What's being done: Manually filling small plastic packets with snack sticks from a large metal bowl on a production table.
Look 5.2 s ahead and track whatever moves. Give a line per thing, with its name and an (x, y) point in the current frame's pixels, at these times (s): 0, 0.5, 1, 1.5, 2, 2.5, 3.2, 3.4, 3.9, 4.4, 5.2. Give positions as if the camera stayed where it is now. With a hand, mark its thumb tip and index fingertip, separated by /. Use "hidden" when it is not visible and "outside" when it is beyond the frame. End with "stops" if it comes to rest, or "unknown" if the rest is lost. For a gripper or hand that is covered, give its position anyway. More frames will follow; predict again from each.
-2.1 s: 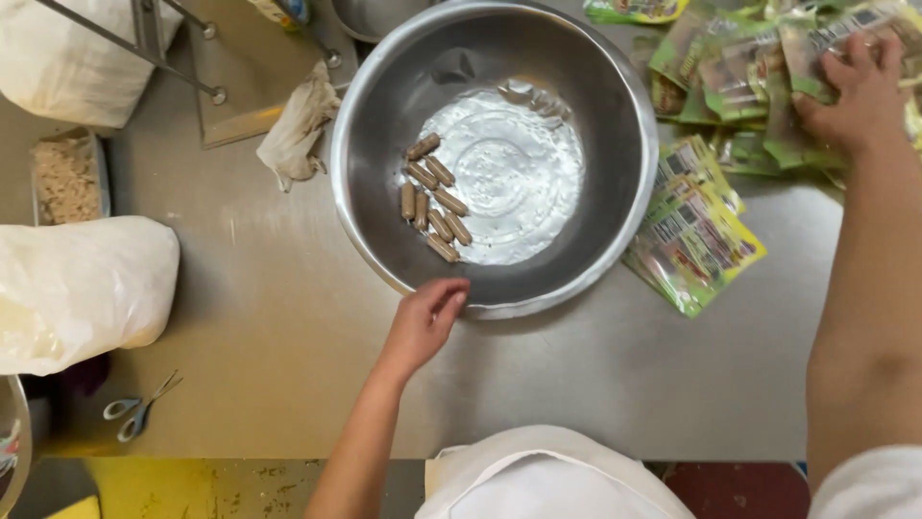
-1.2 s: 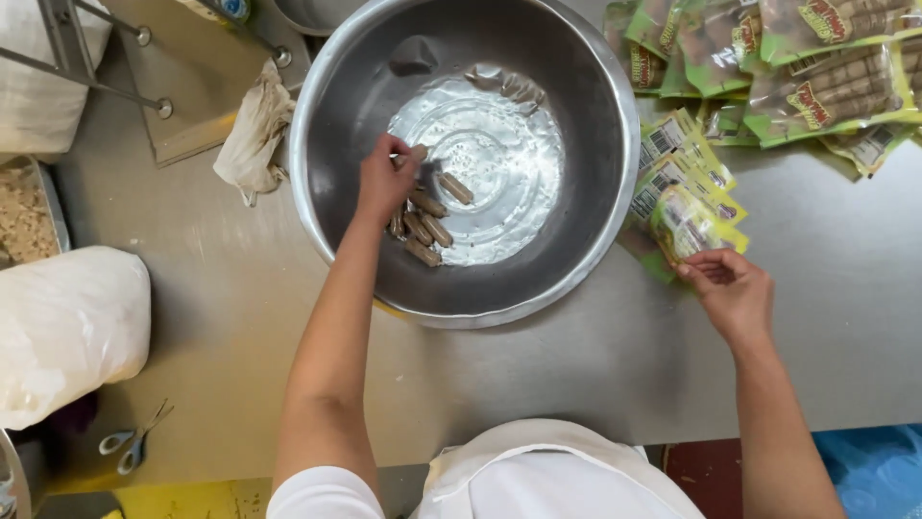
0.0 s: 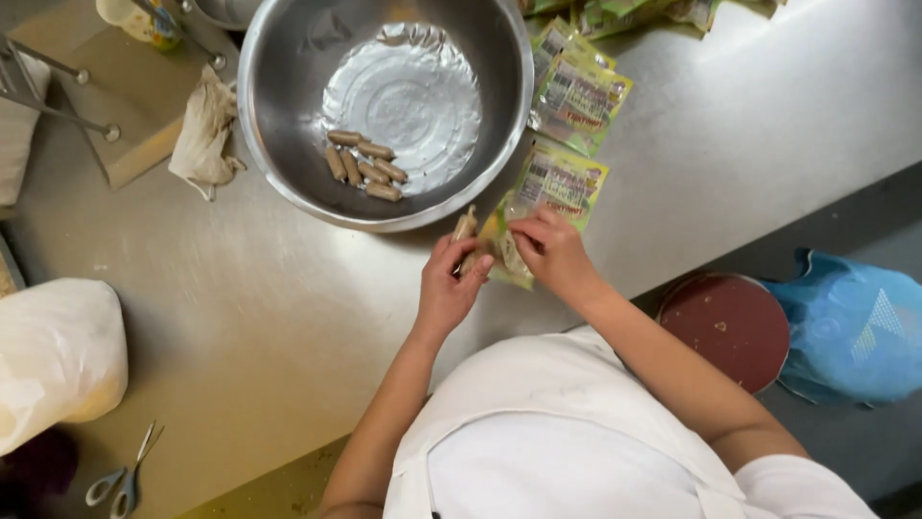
green and yellow plastic packet: (507, 248) (506, 255) (507, 246) (500, 272) (498, 268) (494, 279) (492, 267) (487, 272) (474, 283) stops
bunch of brown snack sticks: (462, 234) (487, 246) (506, 256) hidden hidden hidden hidden hidden hidden hidden hidden
bunch of brown snack sticks: (379, 161) (379, 161) (379, 161) (379, 161) (378, 137) (424, 173) hidden hidden hidden hidden hidden
single brown snack stick: (383, 192) (383, 192) (383, 192) (383, 192) (383, 192) (383, 192) (383, 192) (383, 192) (383, 192) (402, 212) (415, 320)
left hand: (482, 257)/(480, 244) (504, 283)/(506, 276) (491, 279)/(493, 265) (471, 268)/(472, 268) (379, 148)/(381, 128) (429, 185)/(430, 164) (473, 296)/(468, 282) (475, 280)/(473, 276) (440, 232)/(446, 228) (410, 231)/(403, 202) (410, 327)/(409, 309)
right hand: (515, 236)/(508, 231) (495, 253)/(489, 248) (447, 302)/(445, 296) (499, 301)/(486, 281) (502, 297)/(486, 276) (497, 310)/(486, 276) (455, 302)/(445, 280) (451, 305)/(440, 291) (487, 297)/(478, 283) (486, 298)/(474, 277) (494, 300)/(497, 246)

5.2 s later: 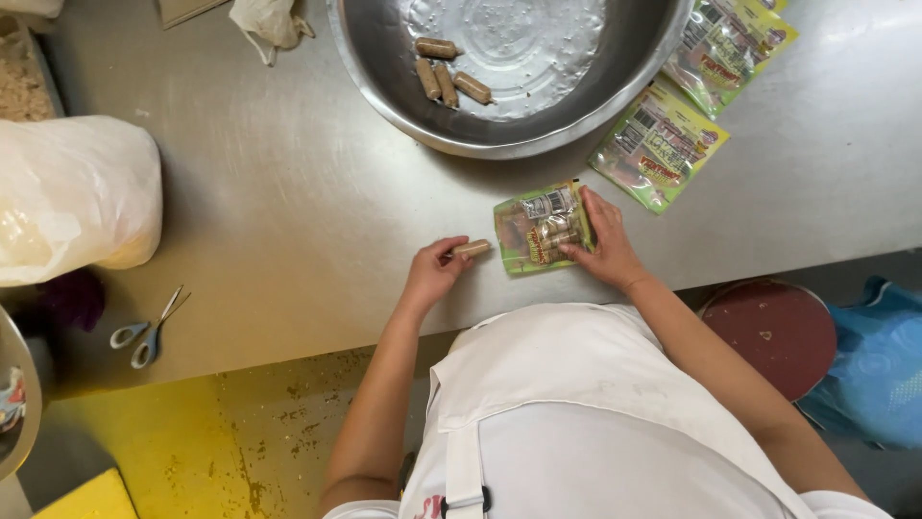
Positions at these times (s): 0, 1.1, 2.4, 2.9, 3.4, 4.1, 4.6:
green and yellow plastic packet: (543, 228) (608, 235) outside stops
green and yellow plastic packet: (657, 146) (657, 146) (667, 143) (659, 166) (597, 238) (608, 194) (596, 146)
pair of brown snack sticks: (454, 68) (454, 68) (470, 75) (531, 85) (574, 198) (602, 200) (585, 156)
left hand: (464, 255)/(466, 235) (487, 222)/(492, 214) (461, 58)/(464, 41) (544, 113)/(541, 67) (604, 215)/(576, 165) (598, 226)/(593, 196) (571, 212)/(579, 186)
right hand: (560, 249)/(582, 190) (646, 231)/(628, 212) (638, 186)/(637, 178) (651, 190)/(647, 183) (598, 218)/(597, 206) (617, 188)/(609, 180) (561, 224)/(548, 216)

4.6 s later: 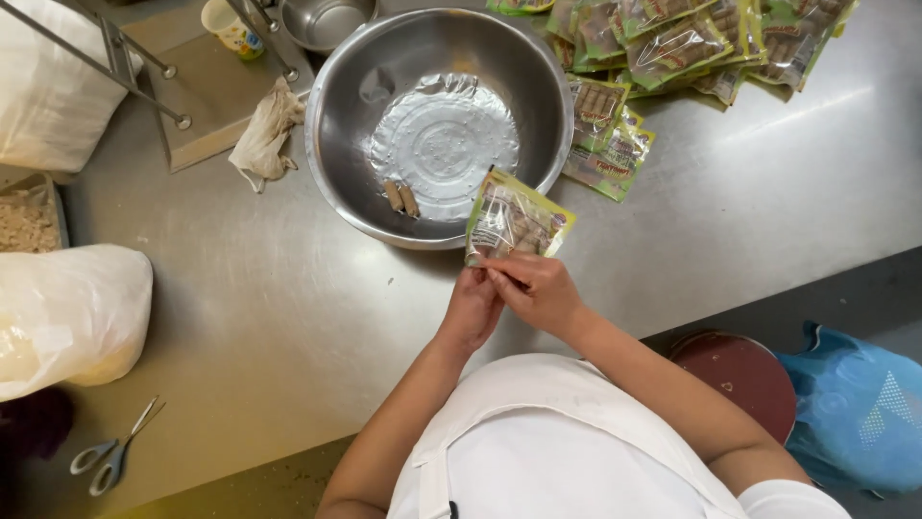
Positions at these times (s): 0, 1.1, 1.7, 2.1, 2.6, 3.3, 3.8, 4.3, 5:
green and yellow plastic packet: (514, 223) (507, 294) (502, 295) (506, 298) (528, 300) (512, 306) (500, 303) stops
pair of brown snack sticks: (401, 199) (413, 215) (454, 258) (469, 316) hidden hidden hidden hidden hidden
left hand: (508, 278)/(512, 257) (418, 196)/(403, 189) (468, 270)/(447, 248) (469, 326)/(467, 301) (510, 327)/(519, 308) (496, 333)/(486, 304) (468, 334)/(457, 317) (484, 333)/(473, 312) (470, 324)/(472, 299)
right hand: (491, 281)/(480, 276) (518, 320)/(507, 296) (510, 328)/(505, 291) (481, 314)/(474, 287) (485, 302)/(474, 283) (492, 300)/(487, 284) (479, 312)/(486, 284) stops

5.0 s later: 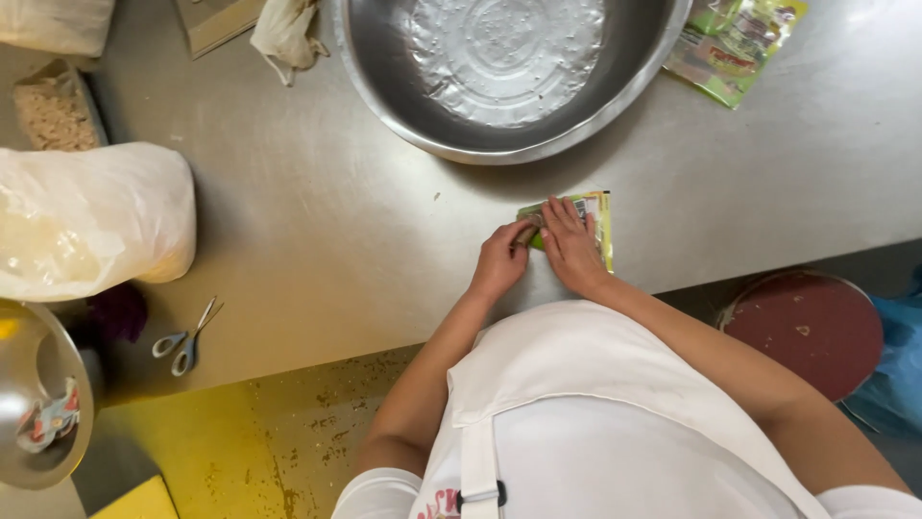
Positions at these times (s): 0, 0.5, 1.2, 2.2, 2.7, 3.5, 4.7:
green and yellow plastic packet: (568, 231) (574, 232) (580, 234) (586, 236) (577, 233) (547, 246) (260, 166)
round dark red stool: (802, 333) (802, 333) (802, 333) (802, 333) (802, 333) (802, 333) (825, 340)
left hand: (524, 246)/(529, 219) (544, 222)/(549, 224) (560, 253)/(575, 243) (563, 241)/(572, 231) (520, 237)/(520, 228) (501, 246)/(506, 242) (446, 270)/(438, 261)
right hand: (544, 233)/(541, 207) (537, 243)/(529, 213) (595, 247)/(590, 221) (595, 253)/(590, 226) (595, 254)/(594, 223) (670, 316)/(688, 301) (775, 397)/(766, 371)

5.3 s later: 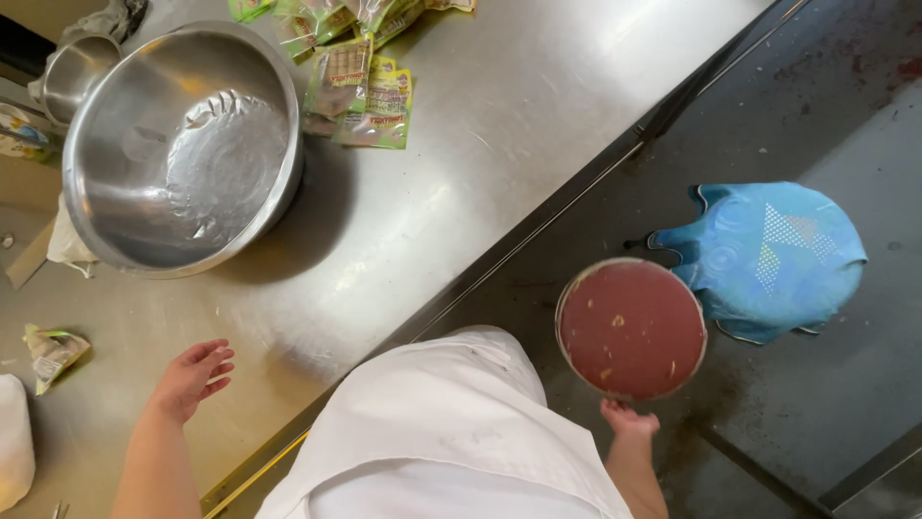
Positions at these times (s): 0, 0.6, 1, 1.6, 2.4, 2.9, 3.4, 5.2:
large steel bowl: (183, 150) (183, 150) (172, 166) (165, 161) outside outside outside outside
round dark red stool: (631, 329) (659, 433) (665, 422) hidden hidden hidden hidden hidden
left hand: (221, 349)/(227, 345) (236, 313)/(251, 314) (208, 258)/(234, 257) (253, 265)/(255, 264) unknown
right hand: (655, 412)/(628, 393) (657, 444)/(671, 457) (562, 317)/(566, 313) (564, 137)/(556, 117) (636, 20)/(625, 6) (635, 19)/(623, 7) (635, 18)/(625, 4) outside

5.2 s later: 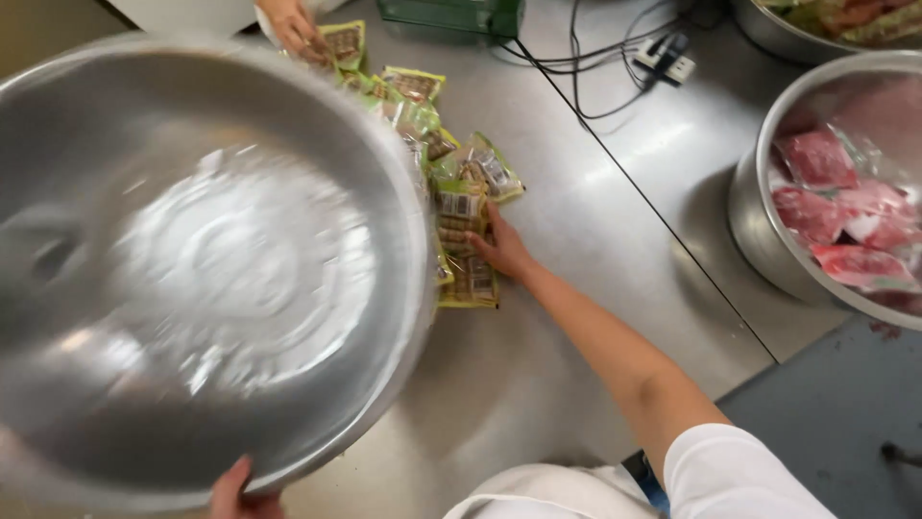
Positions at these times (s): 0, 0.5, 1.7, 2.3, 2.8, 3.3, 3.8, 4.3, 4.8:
large steel bowl: (194, 271) (601, 211) (556, 135) stops
green and yellow plastic packet: (289, 361) (289, 361) (278, 366) (276, 339) (284, 340) stops
empty green and yellow packets: (326, 405) (326, 405) (332, 389) (322, 366) (330, 362) stops
left hand: (262, 440)/(266, 435) (488, 284)/(469, 280) (325, 391)/(271, 398) (316, 414)/(288, 407) outside outside outside outside outside
right hand: (471, 236)/(491, 201) (563, 314)/(572, 300) (471, 210)/(490, 194) (515, 373)/(510, 341) (535, 435)/(521, 418) (531, 444)/(515, 428) (491, 454)/(476, 437) stops

